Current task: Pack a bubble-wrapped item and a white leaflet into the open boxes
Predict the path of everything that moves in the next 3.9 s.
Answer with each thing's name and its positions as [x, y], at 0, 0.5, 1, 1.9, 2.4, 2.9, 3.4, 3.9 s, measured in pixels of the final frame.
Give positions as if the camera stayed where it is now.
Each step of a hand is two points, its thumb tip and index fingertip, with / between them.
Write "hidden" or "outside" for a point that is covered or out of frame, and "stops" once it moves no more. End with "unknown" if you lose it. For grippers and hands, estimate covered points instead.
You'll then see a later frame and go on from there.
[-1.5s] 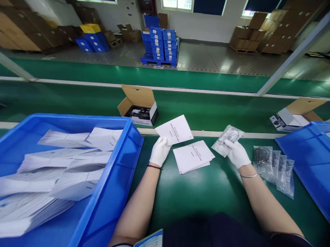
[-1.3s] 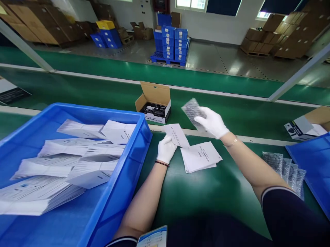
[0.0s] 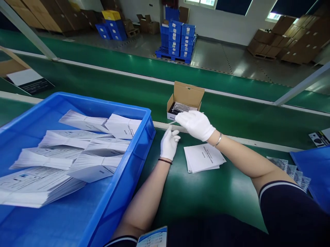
white leaflet: [179, 124] [195, 99] [204, 112] [322, 133] stops
white leaflet: [204, 156] [204, 156] [204, 156] [183, 130] [179, 127] [182, 127] [184, 127] [184, 126]
bubble-wrapped item: [277, 165] [277, 165] [277, 165] [277, 165] [273, 164] [256, 156] [260, 155] [251, 156]
left hand: [172, 130]/[173, 125] [173, 131]/[175, 126] [174, 131]/[177, 127] [181, 133]/[180, 128] [174, 132]/[174, 127] unknown
right hand: [180, 124]/[176, 123] [194, 105]/[191, 105] [202, 126]/[202, 121] [242, 148]/[242, 148] [265, 164]/[271, 166] [251, 151]/[249, 146] [252, 152]/[247, 148] [245, 156]/[241, 150]

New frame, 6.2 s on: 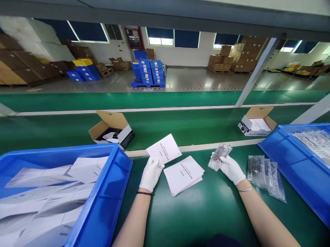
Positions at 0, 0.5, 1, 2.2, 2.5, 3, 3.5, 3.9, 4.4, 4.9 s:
white leaflet: [164, 150] [138, 169] [134, 166] [134, 155] [144, 140] [158, 136] [214, 130] stops
white leaflet: [184, 174] [184, 174] [184, 174] [184, 174] [184, 174] [184, 174] [194, 162] [168, 158] [163, 152] [162, 151]
bubble-wrapped item: [220, 156] [176, 135] [128, 123] [144, 133] hidden hidden hidden hidden hidden hidden
bubble-wrapped item: [256, 170] [256, 170] [256, 170] [256, 170] [256, 170] [256, 170] [256, 170] [256, 170] [253, 164] [220, 157]
left hand: [159, 157]/[159, 151] [157, 156]/[159, 150] [155, 155]/[156, 151] [150, 154]/[150, 149] [146, 154]/[152, 149] [151, 154]/[155, 150] [156, 156]/[160, 151] [165, 160]/[162, 154] [159, 155]/[157, 148] [155, 154]/[154, 148]
right hand: [221, 156]/[218, 150] [177, 137]/[177, 134] [126, 124]/[122, 122] [150, 149]/[148, 141] [159, 141]/[154, 139] [166, 142]/[168, 134] [204, 157]/[205, 157] [193, 157]/[192, 158] [250, 164]/[257, 164] [222, 155]/[218, 151]

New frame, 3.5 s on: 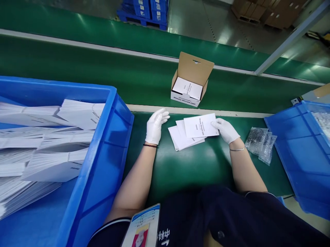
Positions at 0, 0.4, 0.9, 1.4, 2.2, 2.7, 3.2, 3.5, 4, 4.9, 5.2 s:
white leaflet: [201, 126] [176, 117] [172, 109] [169, 109] [169, 107] [166, 111] [168, 114] [167, 106] [168, 104] [169, 105] [171, 106]
bubble-wrapped item: [256, 139] [256, 139] [256, 136] [232, 124] hidden hidden [228, 121] stops
left hand: [161, 113]/[165, 109] [171, 118]/[168, 113] [165, 113]/[162, 105] [160, 111]/[159, 105] [159, 111]/[161, 105] [161, 113]/[161, 107] [162, 113]/[165, 108] [161, 114]/[161, 106] [160, 113]/[160, 104] [161, 113]/[162, 104] [162, 113]/[162, 105]
right hand: [211, 123]/[210, 123] [202, 121]/[199, 121] [251, 136]/[257, 136] [233, 123]/[227, 119] unknown

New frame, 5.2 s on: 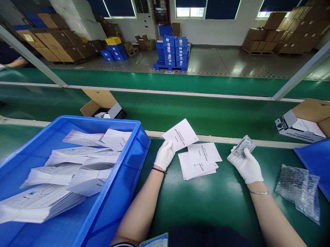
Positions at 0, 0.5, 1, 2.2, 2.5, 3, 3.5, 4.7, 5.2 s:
white leaflet: [180, 135] [181, 136] [181, 135] [176, 142] [162, 148] [168, 143] [179, 134] [192, 119] [192, 119]
white leaflet: [204, 154] [204, 154] [204, 154] [204, 154] [204, 154] [204, 154] [204, 154] [205, 146] [174, 135]
bubble-wrapped item: [241, 151] [241, 151] [241, 151] [185, 125] [153, 111] [153, 117] [165, 119] hidden hidden
left hand: [173, 141]/[175, 133] [174, 141]/[175, 134] [174, 141]/[174, 134] [172, 141]/[173, 136] [162, 139]/[170, 138] [165, 138]/[169, 137] [165, 138]/[163, 133] [185, 149]/[184, 140] [174, 141]/[171, 134]
right hand: [244, 149]/[240, 145] [244, 149]/[240, 144] [244, 151]/[239, 145] [190, 127]/[186, 122] [157, 111]/[154, 107] [157, 121]/[154, 116] unknown

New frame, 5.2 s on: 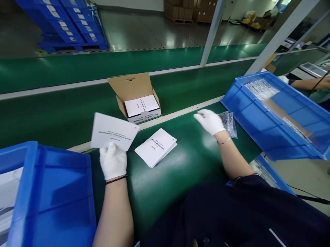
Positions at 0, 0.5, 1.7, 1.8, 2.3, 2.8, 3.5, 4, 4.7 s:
white leaflet: [114, 133] [108, 131] [125, 132] [127, 132] stops
bubble-wrapped item: [225, 122] [210, 117] [182, 120] stops
left hand: [116, 141]/[109, 133] [109, 142]/[102, 136] [114, 140]/[117, 140] [115, 140]/[119, 140] stops
right hand: [195, 116]/[197, 116] [211, 118]/[216, 118] [182, 119]/[180, 115] stops

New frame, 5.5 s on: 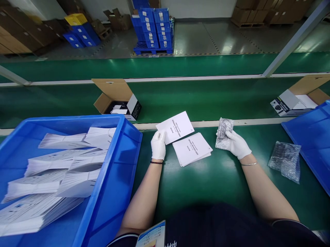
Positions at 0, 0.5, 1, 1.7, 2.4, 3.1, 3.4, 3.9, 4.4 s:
white leaflet: [175, 128] [175, 128] [175, 128] [172, 127] [180, 130] [174, 126] [187, 103] [198, 104] [208, 104]
white leaflet: [192, 149] [192, 149] [192, 149] [192, 149] [192, 149] [192, 149] [192, 149] [192, 149] [206, 137]
bubble-wrapped item: [224, 134] [224, 134] [224, 134] [146, 95] [163, 108] [179, 106] hidden hidden hidden
left hand: [164, 131]/[166, 129] [164, 131]/[166, 130] [164, 131]/[166, 130] [161, 129]/[165, 130] [167, 131]/[170, 130] [161, 129]/[163, 123] [162, 129]/[164, 125] [166, 131]/[168, 127] [169, 132]/[171, 127]
right hand: [225, 131]/[222, 127] [225, 131]/[221, 127] [226, 132]/[222, 127] [147, 96]/[145, 91] [170, 111]/[164, 107] [177, 128]/[172, 127] [187, 109]/[186, 104] [192, 114]/[194, 109] [215, 134]/[216, 133]

